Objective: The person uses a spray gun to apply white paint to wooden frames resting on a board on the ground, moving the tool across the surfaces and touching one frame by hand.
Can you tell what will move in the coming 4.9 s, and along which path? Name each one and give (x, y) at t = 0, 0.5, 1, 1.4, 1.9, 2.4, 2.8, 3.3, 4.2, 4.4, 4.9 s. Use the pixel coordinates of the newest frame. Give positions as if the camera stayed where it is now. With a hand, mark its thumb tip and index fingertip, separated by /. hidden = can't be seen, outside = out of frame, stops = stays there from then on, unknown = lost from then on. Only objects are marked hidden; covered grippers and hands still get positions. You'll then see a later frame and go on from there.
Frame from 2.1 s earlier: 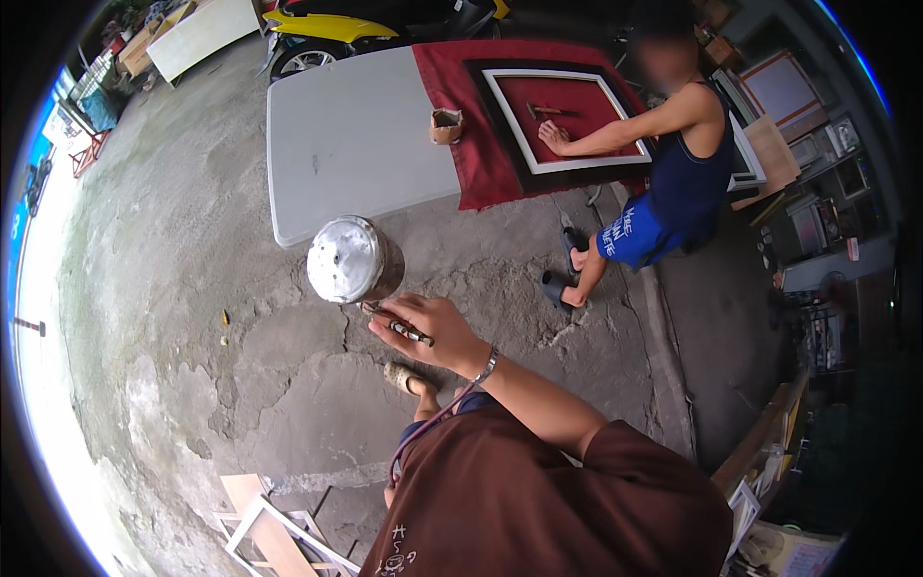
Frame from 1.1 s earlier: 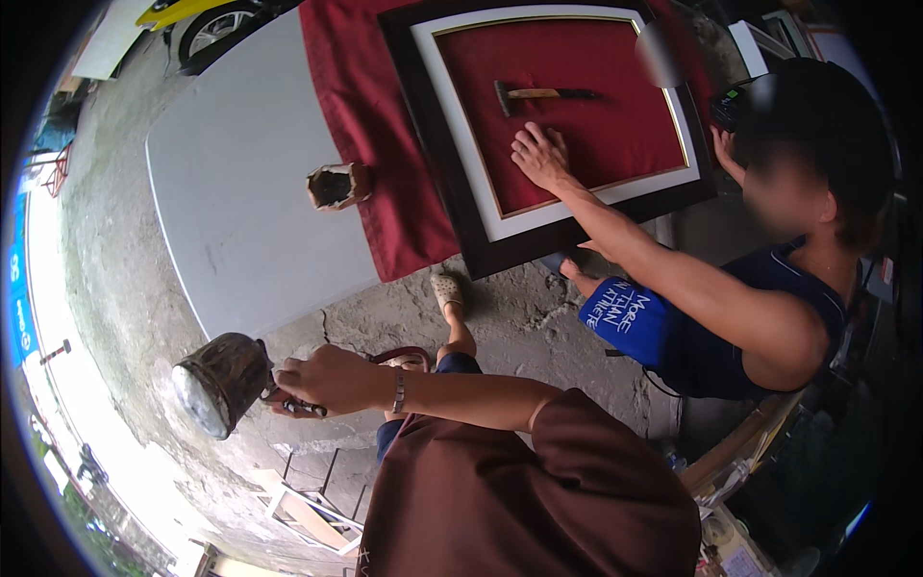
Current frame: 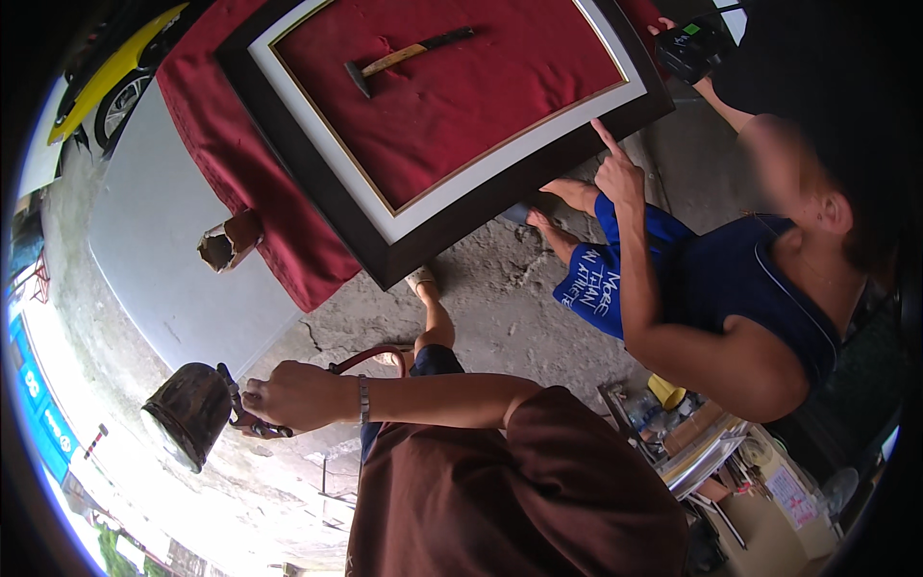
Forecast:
metal spray gun with paint cup: (208, 411) (219, 420) (255, 390) (247, 401) (227, 472) (257, 555) (284, 573) (295, 570) (335, 563) (348, 557) (375, 555)
dark red air hose: (378, 349) (387, 352) (406, 361) (409, 357) (379, 367) (392, 489) (398, 526) (387, 541) (411, 559) (416, 558) (420, 556)
left hand: (377, 455)/(378, 462) (376, 460)/(378, 468) (367, 448)/(368, 458) (368, 446)/(369, 455) (392, 451)/(395, 457) (440, 473)/(447, 474) (452, 493)/(459, 489) (460, 508)/(465, 504) (466, 546)/(472, 543) (469, 547)/(476, 544) (475, 547)/(480, 545)
right hand: (256, 425)/(262, 404) (278, 425)/(271, 406) (307, 397)/(301, 378) (303, 407)/(295, 388) (269, 491)/(271, 464) (289, 558)/(281, 555) (306, 568)/(301, 564) (311, 565)/(309, 563) (347, 560)/(344, 556) (359, 555)/(357, 551) (385, 556)/(384, 552)

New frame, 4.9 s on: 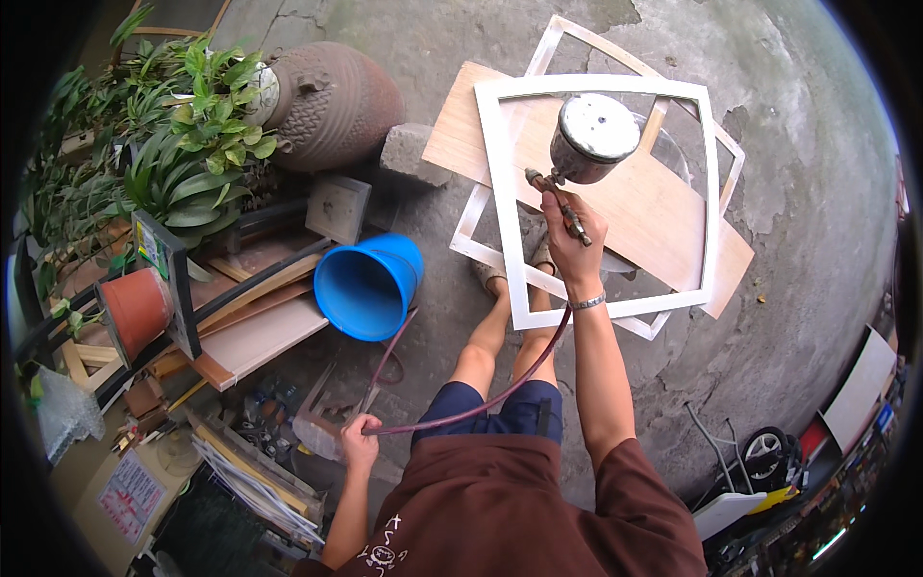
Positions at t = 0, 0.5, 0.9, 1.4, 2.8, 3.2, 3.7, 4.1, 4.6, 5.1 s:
metal spray gun with paint cup: (581, 159) (671, 141) (736, 154) (771, 182) (680, 154) (603, 140) (647, 136) (607, 146) (636, 136) (709, 145)
dark red air hose: (493, 402) (533, 380) (582, 354) (619, 343) (561, 377) (518, 395) (514, 384) (508, 393) (531, 381) (583, 358)
left hand: (376, 417)/(375, 424) (405, 410)/(400, 419) (430, 408)/(423, 411) (441, 401)/(434, 404) (417, 405)/(406, 413) (409, 411)/(398, 419) (405, 411)/(395, 418) (401, 406)/(391, 415) (416, 406)/(404, 414) (438, 400)/(426, 407)
right hand: (550, 194)/(553, 190) (638, 161)/(637, 160) (708, 163)/(704, 157) (745, 182)/(739, 175) (648, 171)/(644, 168) (570, 170)/(572, 172) (606, 158)/(605, 154) (571, 175)/(572, 174) (601, 160)/(602, 159) (680, 157)/(676, 155)

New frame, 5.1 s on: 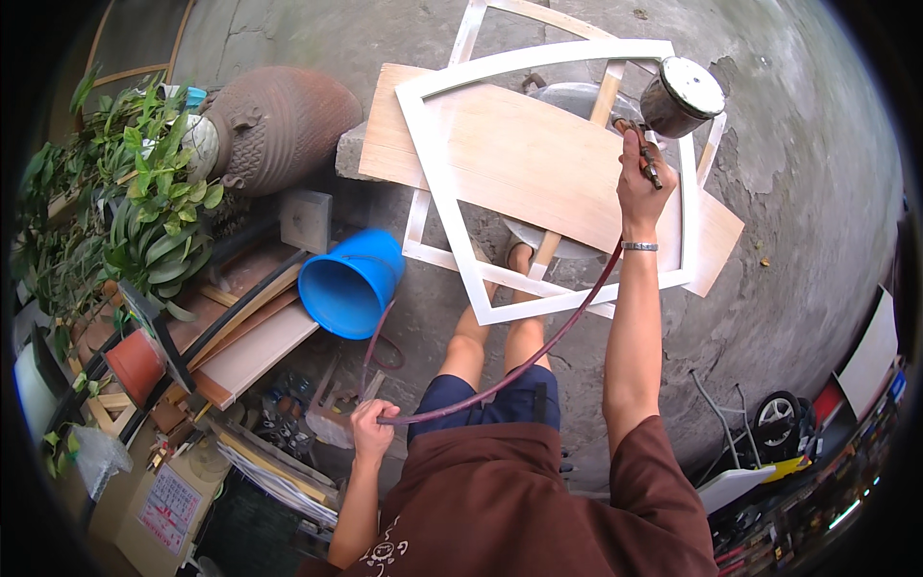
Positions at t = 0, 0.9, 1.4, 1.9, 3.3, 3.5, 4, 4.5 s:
metal spray gun with paint cup: (668, 114) (728, 134) (777, 145) (678, 132) (699, 118) (749, 127) (810, 295) (740, 519)
dark red air hose: (519, 371) (571, 365) (572, 332) (524, 378) (526, 368) (548, 356) (549, 416) (567, 463)
left hand: (398, 404)/(390, 411) (410, 393)/(400, 400) (411, 395)/(407, 399) (391, 400)/(381, 407) (401, 402)/(390, 407) (409, 399)/(399, 404) (399, 376)/(388, 378) (412, 356)/(396, 349)
right hand: (629, 134)/(628, 130) (699, 146)/(689, 140) (739, 136)/(733, 129) (638, 148)/(632, 141) (662, 131)/(659, 125) (712, 131)/(705, 127) (781, 299)/(781, 287) (716, 521)/(714, 510)

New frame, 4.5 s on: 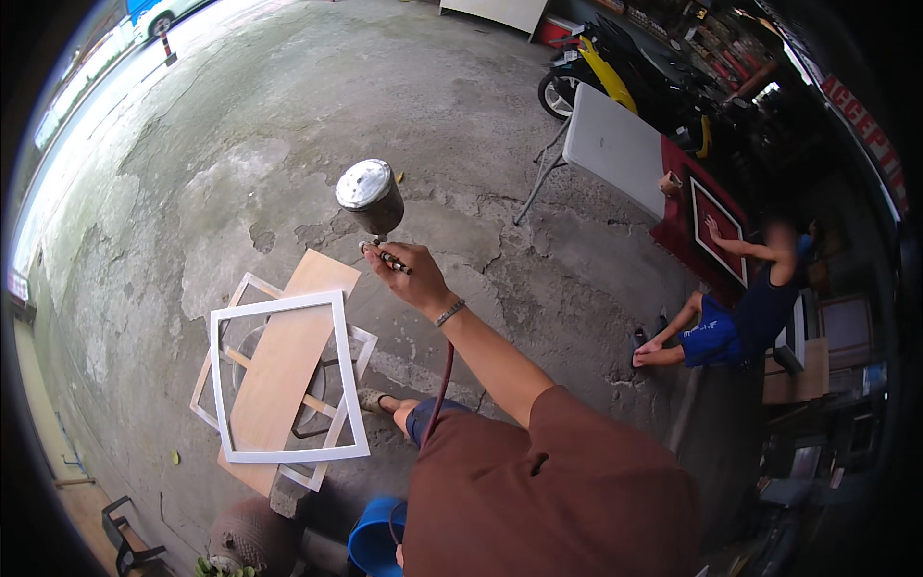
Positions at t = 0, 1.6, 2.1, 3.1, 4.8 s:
metal spray gun with paint cup: (376, 216) (515, 32) (376, 1) (161, 48) (51, 334)
dark red air hose: (440, 397) (485, 230) (419, 180) (264, 136) (147, 251)
left hand: (391, 507)/(391, 516) (460, 309)/(463, 328) (430, 275)/(433, 295) (358, 172)/(363, 178) (190, 235)/(199, 236)
right hand: (369, 254)/(377, 257) (509, 54)/(502, 54) (376, 17)/(370, 21) (169, 62)/(168, 71) (64, 323)/(70, 331)

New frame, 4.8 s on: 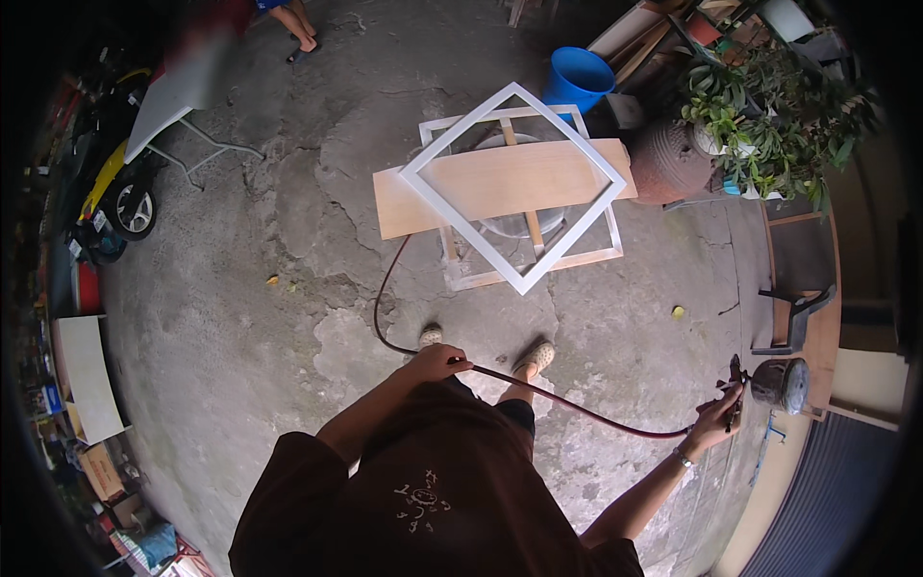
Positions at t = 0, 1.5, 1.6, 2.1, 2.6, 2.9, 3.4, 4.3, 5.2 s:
metal spray gun with paint cup: (766, 385) (677, 214) (674, 216) (684, 190) (655, 219) (633, 242) (590, 286) (620, 278) (621, 263)
dark red air hose: (541, 391) (611, 318) (611, 318) (612, 303) (592, 333) (573, 355) (543, 382) (537, 379) (560, 367)
left hand: (471, 370)/(462, 366) (542, 355)/(536, 352) (541, 356)/(536, 353) (551, 351)/(546, 350) (524, 375)/(520, 374) (506, 391)/(501, 389) (483, 409)/(478, 406) (475, 408)/(470, 405) (500, 399)/(494, 395)
right hand: (737, 386)/(728, 384) (667, 232)/(663, 236) (666, 234)/(661, 237) (670, 205)/(667, 205) (644, 239)/(640, 236) (622, 266)/(618, 266) (580, 313)/(581, 316) (603, 296)/(599, 293) (609, 285)/(606, 281)

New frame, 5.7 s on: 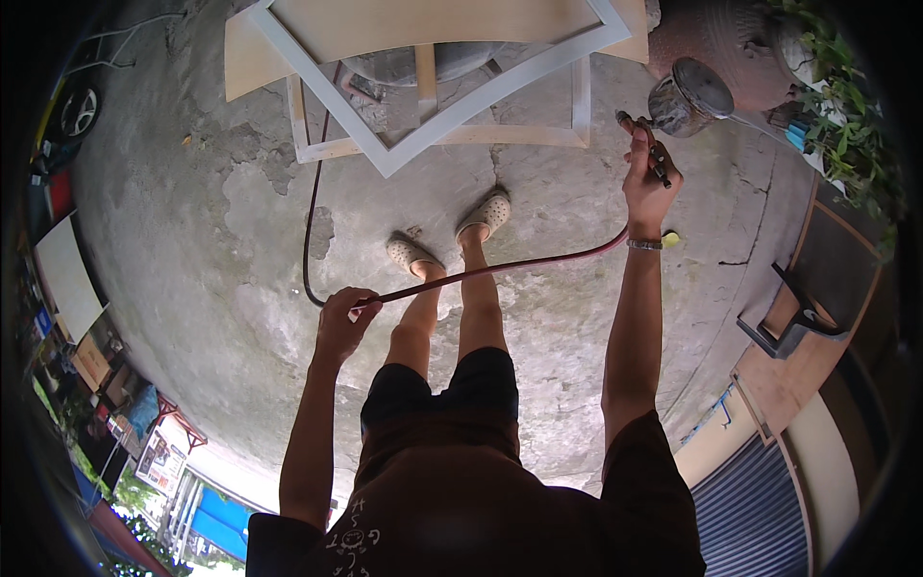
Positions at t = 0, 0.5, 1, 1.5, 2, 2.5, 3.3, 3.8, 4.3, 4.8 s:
metal spray gun with paint cup: (675, 113) (749, 100) (706, 95) (723, 100) (631, 142) (537, 190) (484, 209) (593, 147) (693, 97) (742, 99)
dark red air hose: (487, 270) (532, 224) (527, 239) (513, 243) (442, 292) (389, 322) (382, 331) (427, 300) (505, 249) (530, 233)
left hand: (379, 305)/(375, 298) (405, 284)/(402, 275) (386, 281)/(383, 273) (383, 293)/(380, 283) (335, 315)/(331, 308) (310, 329)/(305, 322) (315, 335)/(310, 328) (336, 322)/(331, 314) (380, 298)/(375, 287) (392, 284)/(391, 279)
right hand: (639, 130)/(634, 137) (711, 99)/(704, 94) (675, 108)/(667, 105) (689, 105)/(681, 103) (590, 167)/(587, 160) (498, 223)/(497, 214) (452, 249)/(461, 252) (556, 177)/(554, 169) (661, 111)/(655, 105) (712, 101)/(701, 95)

